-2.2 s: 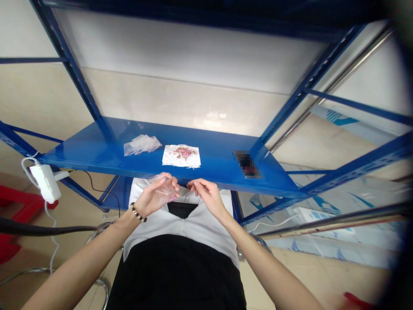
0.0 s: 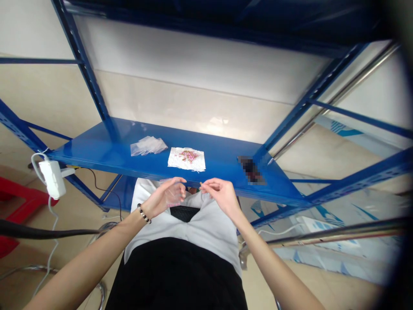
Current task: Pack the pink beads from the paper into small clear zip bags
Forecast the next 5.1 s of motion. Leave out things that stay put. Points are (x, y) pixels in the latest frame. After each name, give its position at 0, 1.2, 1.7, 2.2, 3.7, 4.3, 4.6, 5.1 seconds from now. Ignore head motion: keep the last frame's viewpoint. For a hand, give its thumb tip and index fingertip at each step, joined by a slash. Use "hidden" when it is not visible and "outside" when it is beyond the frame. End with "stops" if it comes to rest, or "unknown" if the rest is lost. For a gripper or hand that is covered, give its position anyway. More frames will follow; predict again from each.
small clear zip bag: (174, 195) (183, 210) (180, 208) (179, 210) (185, 201) (187, 208) (189, 206) (191, 210)
left hand: (177, 178)/(185, 182) (197, 206)/(197, 208) (195, 203)/(199, 207) (193, 203)/(196, 205) (187, 190)/(185, 197) (191, 196)/(188, 205) (190, 196)/(187, 203) (192, 195)/(191, 202)
right hand: (202, 184)/(204, 185) (196, 190)/(195, 189) (192, 195)/(191, 195) (192, 199)/(188, 199) (195, 193)/(195, 197) (193, 196)/(193, 204) (193, 198)/(194, 203) (195, 196)/(196, 199)

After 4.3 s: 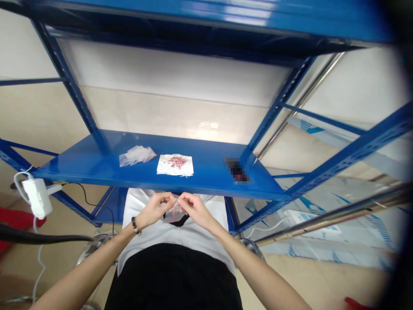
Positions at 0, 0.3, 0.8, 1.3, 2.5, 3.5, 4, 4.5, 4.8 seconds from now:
small clear zip bag: (175, 212) (177, 210) (179, 213) (181, 206) (211, 170) (203, 171) stops
left hand: (177, 200)/(176, 209) (177, 200)/(175, 207) (178, 199)/(178, 206) (180, 197)/(177, 204) (172, 197)/(163, 210) (177, 190)/(169, 205) (173, 188)/(166, 201) (162, 183)/(158, 194) (158, 177)/(157, 188)
right hand: (179, 199)/(180, 208) (179, 201)/(182, 206) (181, 199)/(182, 202) (182, 195)/(185, 199) (213, 161)/(211, 167) (165, 155)/(161, 149) (145, 143)/(145, 145) (139, 149)/(142, 149) (148, 140)/(148, 142)

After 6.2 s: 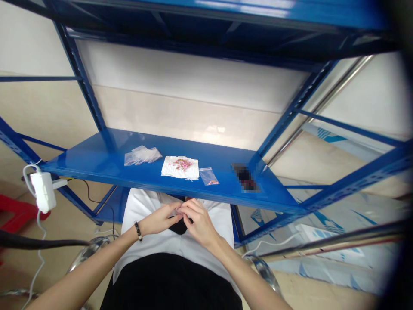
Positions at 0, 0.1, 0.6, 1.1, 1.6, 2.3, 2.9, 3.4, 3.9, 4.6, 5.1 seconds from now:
small clear zip bag: (177, 212) (178, 211) (175, 214) (176, 210) (170, 199) (171, 201) (168, 197) (170, 201) (169, 198) (167, 198) (178, 213)
right hand: (184, 213)/(177, 213) (185, 212)/(176, 210) (184, 223)/(169, 222) (183, 224)/(169, 219) (200, 176)/(193, 175) (190, 164)/(190, 165) (190, 166)/(189, 168) (174, 182)/(175, 184) (182, 170)/(181, 173) (195, 160)/(193, 161) (184, 206)/(183, 208)

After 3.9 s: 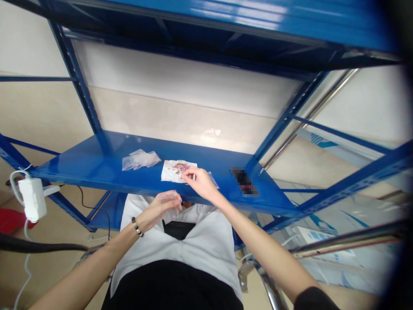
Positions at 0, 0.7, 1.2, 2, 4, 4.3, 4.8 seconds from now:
small clear zip bag: (170, 206) (169, 206) (179, 220) (178, 223) (180, 218) (178, 231) (176, 222)
left hand: (182, 201)/(182, 202) (178, 198)/(176, 203) (190, 228)/(185, 230) (190, 216)/(192, 221) (193, 228)/(191, 226) (192, 226)/(191, 229) (183, 206)/(185, 211)
right hand: (183, 176)/(181, 179) (195, 164)/(192, 165) (185, 213)/(184, 215) (187, 206)/(185, 211) (182, 216)/(183, 218) (181, 215)/(180, 218) (192, 200)/(186, 205)

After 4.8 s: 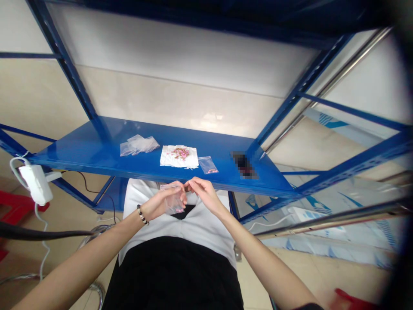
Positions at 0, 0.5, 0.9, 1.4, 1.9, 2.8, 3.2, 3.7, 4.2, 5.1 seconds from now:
small clear zip bag: (174, 202) (166, 196) (163, 192) (165, 195) (175, 207) (177, 208) (173, 205) (172, 200) (171, 196) (168, 200)
left hand: (182, 188)/(183, 192) (178, 187)/(175, 189) (174, 181)/(175, 186) (177, 186)/(178, 191) (186, 195)/(190, 200) (187, 200)/(189, 204) (182, 196)/(181, 199) (183, 194)/(182, 197) (179, 188)/(179, 194) (174, 188)/(174, 188)
right hand: (190, 182)/(185, 187) (190, 171)/(186, 174) (192, 151)/(188, 151) (191, 151)/(189, 153) (193, 179)/(192, 179) (190, 184)/(181, 191) (191, 187)/(184, 192) (191, 186)/(185, 192) (191, 185)/(185, 191) (189, 189)/(191, 177)

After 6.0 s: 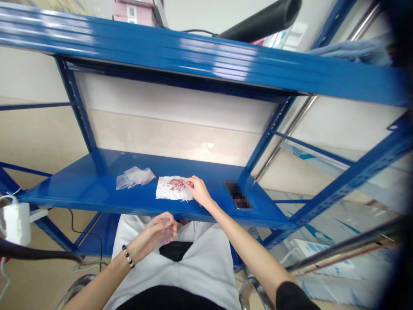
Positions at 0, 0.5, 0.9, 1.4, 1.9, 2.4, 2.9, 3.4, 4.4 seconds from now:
small clear zip bag: (165, 232) (164, 237) (164, 239) (168, 249) (167, 240) (165, 238) (165, 237) (169, 247) (182, 234)
left hand: (173, 221)/(173, 225) (177, 224)/(175, 232) (179, 236)/(175, 237) (183, 245)/(181, 246) (180, 232)/(177, 233) (179, 230)/(177, 231) (179, 231)/(178, 234) (185, 246)/(182, 247) (185, 242)/(188, 241)
right hand: (186, 183)/(184, 186) (185, 179)/(186, 181) (184, 178)/(183, 179) (170, 232)/(172, 233) (181, 182)/(180, 183) (181, 183)/(180, 183) (178, 183)/(179, 183) (176, 233)/(176, 233) (190, 220)/(194, 206)

